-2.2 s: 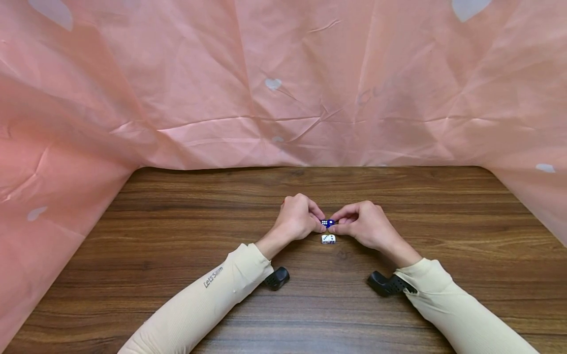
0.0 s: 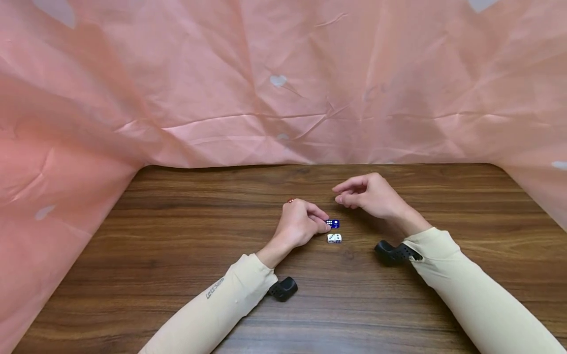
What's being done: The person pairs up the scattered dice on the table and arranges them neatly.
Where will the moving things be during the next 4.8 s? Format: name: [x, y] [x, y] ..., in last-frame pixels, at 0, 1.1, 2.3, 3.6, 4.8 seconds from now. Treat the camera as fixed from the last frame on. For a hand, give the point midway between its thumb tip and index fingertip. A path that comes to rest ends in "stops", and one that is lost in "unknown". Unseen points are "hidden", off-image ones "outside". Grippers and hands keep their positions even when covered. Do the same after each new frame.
red die: [291, 201] [291, 201] [291, 201] [290, 198] [315, 182]
right hand: [340, 196] [302, 173] [290, 194] [295, 199] [318, 184]

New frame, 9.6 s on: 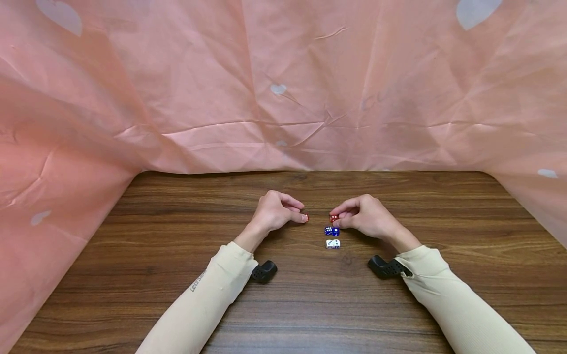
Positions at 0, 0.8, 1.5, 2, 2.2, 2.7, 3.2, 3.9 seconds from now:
red die: [304, 215] [304, 216] [305, 215] [315, 211] [322, 211] [326, 213] stops
left hand: [311, 214] [313, 217] [312, 217] [323, 214] [328, 214] [334, 216] stops

